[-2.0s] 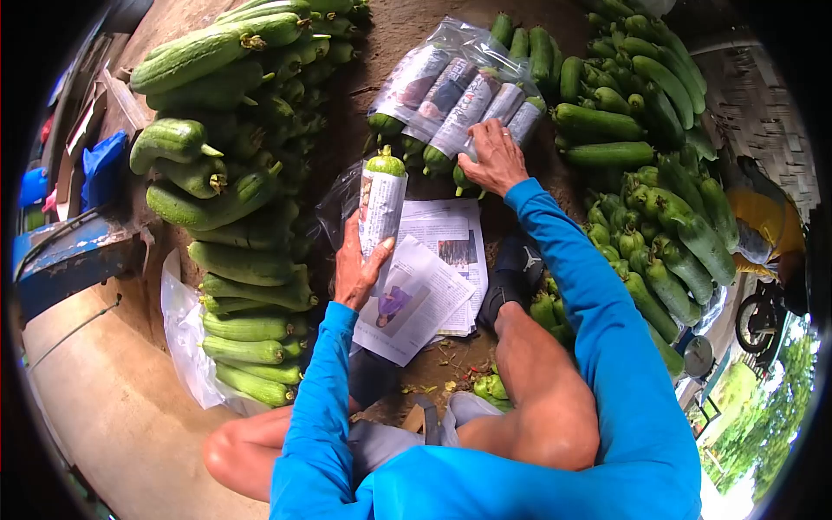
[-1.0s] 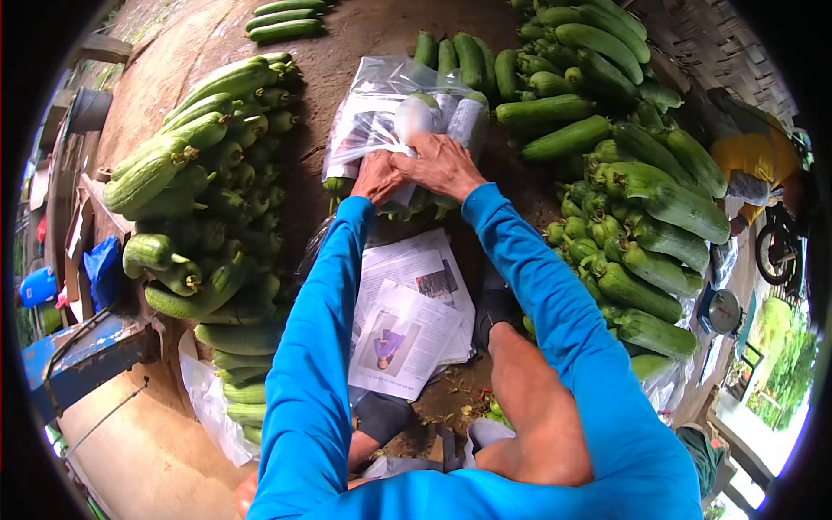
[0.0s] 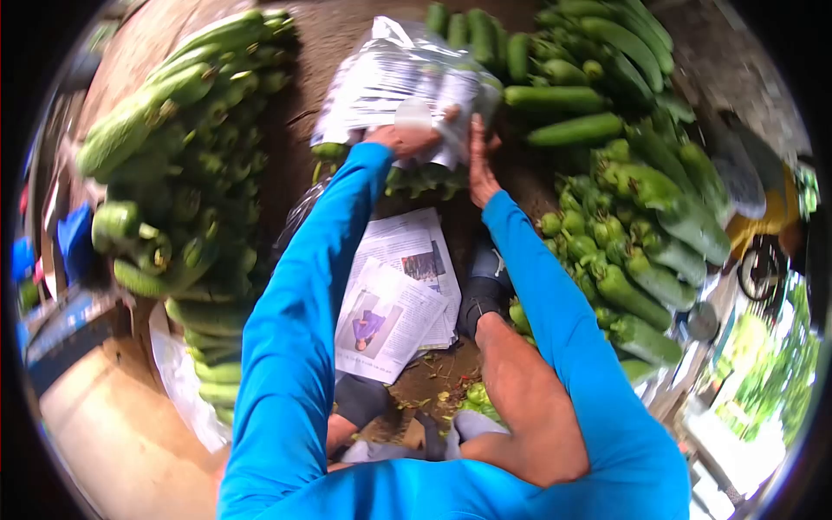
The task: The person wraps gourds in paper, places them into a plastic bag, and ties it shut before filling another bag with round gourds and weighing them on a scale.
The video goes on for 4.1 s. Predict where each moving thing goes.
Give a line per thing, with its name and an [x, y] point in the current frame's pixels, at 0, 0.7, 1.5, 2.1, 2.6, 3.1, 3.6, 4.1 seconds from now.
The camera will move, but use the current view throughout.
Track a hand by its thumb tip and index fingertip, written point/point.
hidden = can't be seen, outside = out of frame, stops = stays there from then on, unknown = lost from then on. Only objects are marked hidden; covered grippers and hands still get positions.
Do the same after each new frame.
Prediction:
newspaper-wrapped gourd: [413, 130] [399, 158] stops
light green gourd: [228, 398] [228, 398] [228, 398] [244, 407] [331, 365] [385, 310] [384, 313] [383, 329]
newspaper sheet with purple photo: [386, 321] [386, 321] [394, 312] [397, 274] [393, 269] [382, 265] [378, 267] [383, 278]
clear plastic bag of wrapped gourds: [406, 97] [409, 101] [383, 159] stops
left hand: [430, 113]/[428, 101] [408, 247]/[399, 230] [225, 410]/[204, 383] [226, 428]/[210, 409] [311, 404]/[285, 377] [362, 345]/[343, 323] [361, 344]/[344, 322] [366, 350]/[363, 319]
right hand: [473, 122]/[482, 113] [462, 96]/[470, 109] [357, 360]/[368, 322] [376, 350]/[379, 306] [385, 350]/[376, 337] [388, 352]/[381, 326] [404, 354]/[392, 344] [395, 344]/[393, 330]

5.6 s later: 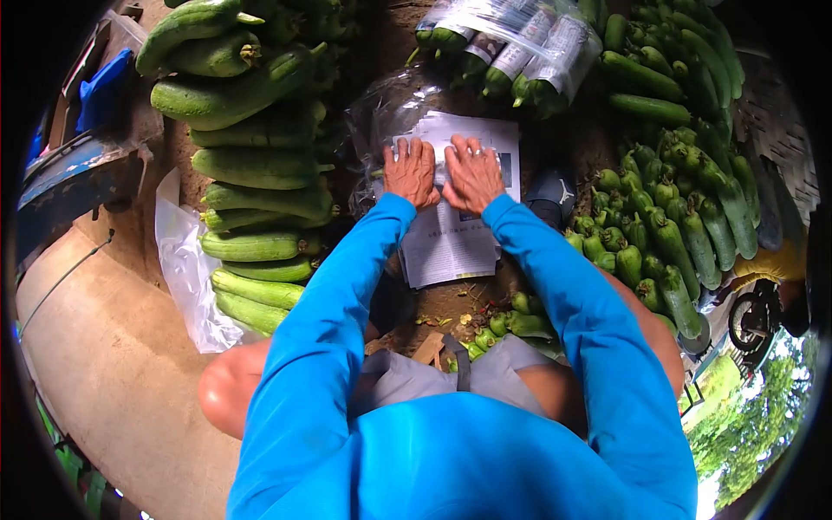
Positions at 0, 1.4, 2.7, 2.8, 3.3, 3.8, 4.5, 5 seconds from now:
light green gourd: [441, 166] [451, 96] [504, 40] [503, 51] [341, 160] [341, 160] hidden hidden
newspaper sheet with purple photo: [441, 156] [442, 105] [507, 30] [505, 40] hidden hidden hidden hidden
clear plastic bag of wrapped gourds: [514, 39] [523, 9] [500, 15] [494, 18] [496, 23] [505, 37] stops
translucent white plastic bag: [190, 273] [190, 273] [190, 273] [190, 273] [190, 273] [188, 299] [192, 347] [183, 344]
left hand: [428, 185]/[425, 144] [439, 132]/[426, 102] [521, 57]/[507, 50] [504, 98]/[497, 86] [184, 303]/[178, 296] [183, 310]/[192, 308] [142, 358]/[132, 362] [224, 271]/[209, 242]
right hand: [448, 189]/[453, 150] [510, 42]/[530, 30] [512, 32]/[522, 24] [503, 51]/[517, 22] [477, 82]/[488, 39] [417, 291]/[407, 238] [424, 259]/[411, 223] [439, 275]/[418, 236]

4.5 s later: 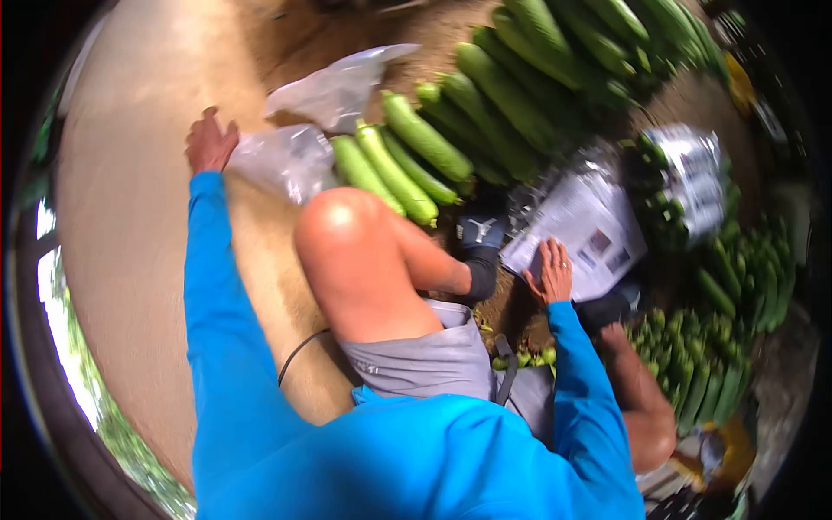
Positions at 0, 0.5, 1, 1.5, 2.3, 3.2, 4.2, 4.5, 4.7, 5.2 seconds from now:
long light green gourd: [397, 174] [397, 174] [397, 174] [397, 174] [392, 172] [558, 219] [558, 261] [561, 240] stops
newspaper sheet with dark photo: [572, 244] [572, 244] [577, 246] [577, 237] [572, 243] [576, 257] [587, 249] [584, 233] stops
left hand: [232, 116]/[213, 110] [407, 133]/[420, 103] [450, 89]/[453, 73] [349, 120]/[346, 112] [359, 148]/[377, 122] [474, 165]/[483, 124] [531, 243]/[540, 225] [538, 256]/[571, 251] [551, 264]/[580, 251] [555, 236]/[570, 218]
right hand: [527, 270]/[545, 239] [524, 290]/[540, 251] [532, 284]/[540, 273] [541, 278]/[547, 275] [543, 274]/[548, 278] [538, 274]/[543, 267] [542, 280]/[553, 266] [573, 246]/[578, 237] [570, 230]/[576, 226] [570, 224]/[573, 229]

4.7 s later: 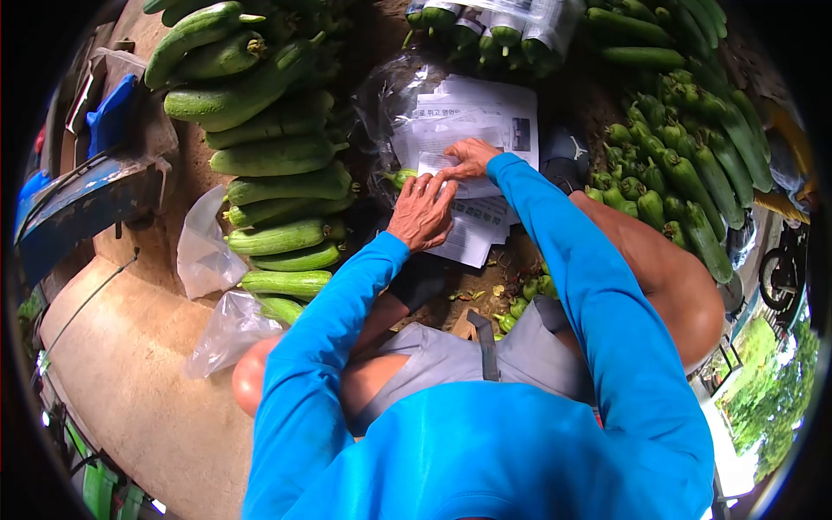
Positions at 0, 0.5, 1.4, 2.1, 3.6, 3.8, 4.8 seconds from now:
long light green gourd: [442, 181] [435, 184] [451, 176] [444, 173] [416, 56] [410, 66] outside
newspaper sheet with dark photo: [449, 161] [446, 163] [450, 168] [449, 162] [416, 58] [409, 64] outside
clear plastic bag of wrapped gourds: [501, 22] [501, 22] [501, 22] [501, 22] [501, 22] outside outside
left hand: [447, 219]/[457, 183] [425, 197]/[418, 168] [444, 202]/[441, 166] [458, 204]/[450, 166] [428, 97]/[396, 72] [420, 88]/[394, 73] outside
right hand: [441, 166]/[448, 153] [430, 167]/[441, 164] [454, 156]/[467, 140] [476, 184]/[471, 160] [460, 14]/[466, 24] [468, 3]/outside outside

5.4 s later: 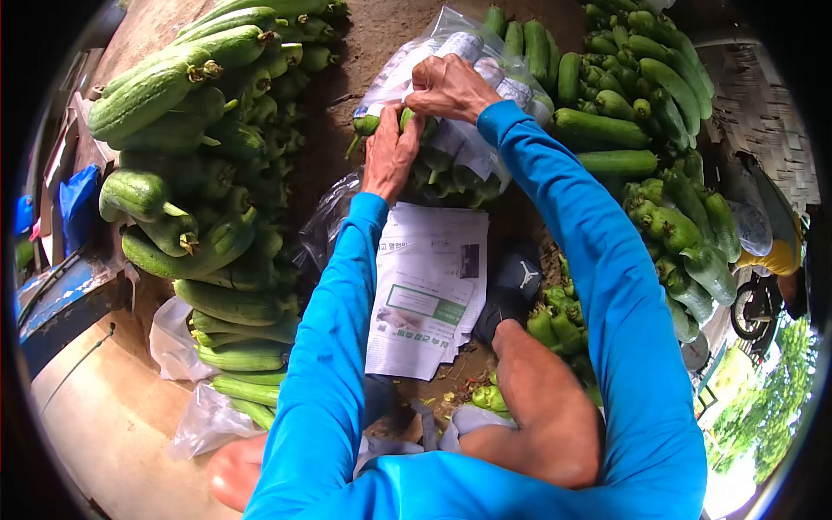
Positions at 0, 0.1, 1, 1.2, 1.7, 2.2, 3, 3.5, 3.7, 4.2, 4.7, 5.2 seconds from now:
long light green gourd: [433, 88] [432, 90] [422, 107] [426, 104] [419, 128] stops
green gourd: [254, 377] [254, 377] [254, 377] [254, 377] [254, 377] [254, 377] [254, 377] [254, 377] [254, 377] [259, 376] [257, 389] [273, 424]
newspaper sheet with dark photo: [451, 58] [451, 58] [424, 100] [429, 96] hidden hidden hidden hidden hidden hidden hidden hidden
newspaper sheet with green print: [416, 316] [416, 316] [416, 316] [416, 316] [416, 316] [416, 316] [420, 281] [414, 290] [416, 296] stops
clear plastic bag of wrapped gourds: [455, 88] [453, 89] [441, 110] [443, 109] [446, 113] stops
left hand: [425, 112]/[403, 101] [424, 115]/[405, 111] [432, 127]/[397, 125] [423, 136]/[395, 127] [352, 431]/[348, 414] [185, 393]/[182, 389] [224, 394]/[218, 387] [231, 381]/[217, 370] [217, 359]/[210, 353] [217, 362]/[213, 358] [223, 377]/[226, 369] [240, 415]/[231, 390]
right hand: [412, 94]/[425, 85] [413, 96]/[427, 85] [449, 41]/[466, 43] [450, 54]/[455, 42] [440, 81]/[447, 60] [387, 334]/[384, 306] [398, 358]/[394, 317] [403, 362]/[396, 333] [400, 363]/[397, 348] [404, 353]/[404, 341] [409, 363]/[403, 345] [409, 364]/[405, 347]

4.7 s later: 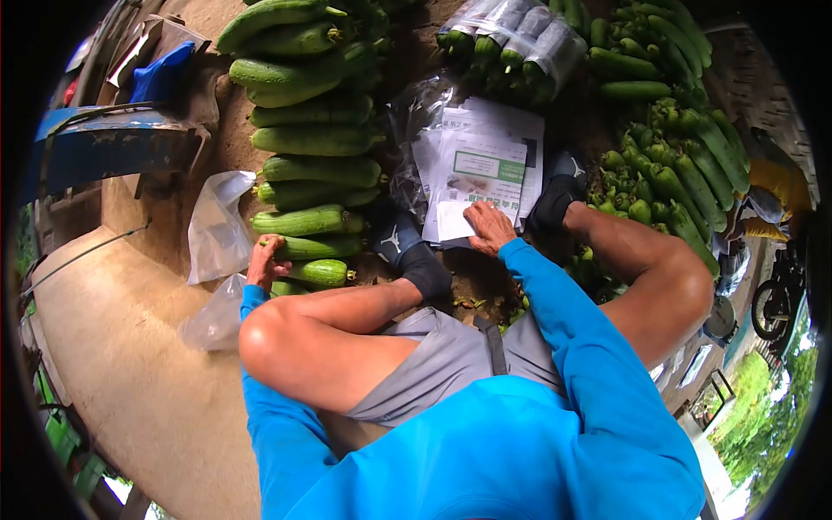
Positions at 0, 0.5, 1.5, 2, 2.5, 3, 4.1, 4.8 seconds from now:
green gourd: [311, 247] [364, 181] [471, 193] [478, 187] [485, 190] [481, 204] [481, 211] [475, 198]
left hand: [275, 233]/[277, 233] [330, 168]/[328, 147] [447, 227]/[448, 209] [427, 217]/[440, 196] [458, 190]/[464, 170] [468, 214]/[480, 192] [463, 227]/[463, 209] [472, 215]/[477, 187]
right hand: [473, 234]/[469, 212] [472, 237]/[470, 215] [477, 212]/[480, 209] [489, 218]/[491, 217] [499, 241]/[496, 226] [497, 257]/[495, 235] [504, 216]/[508, 209] [502, 190]/[510, 186]

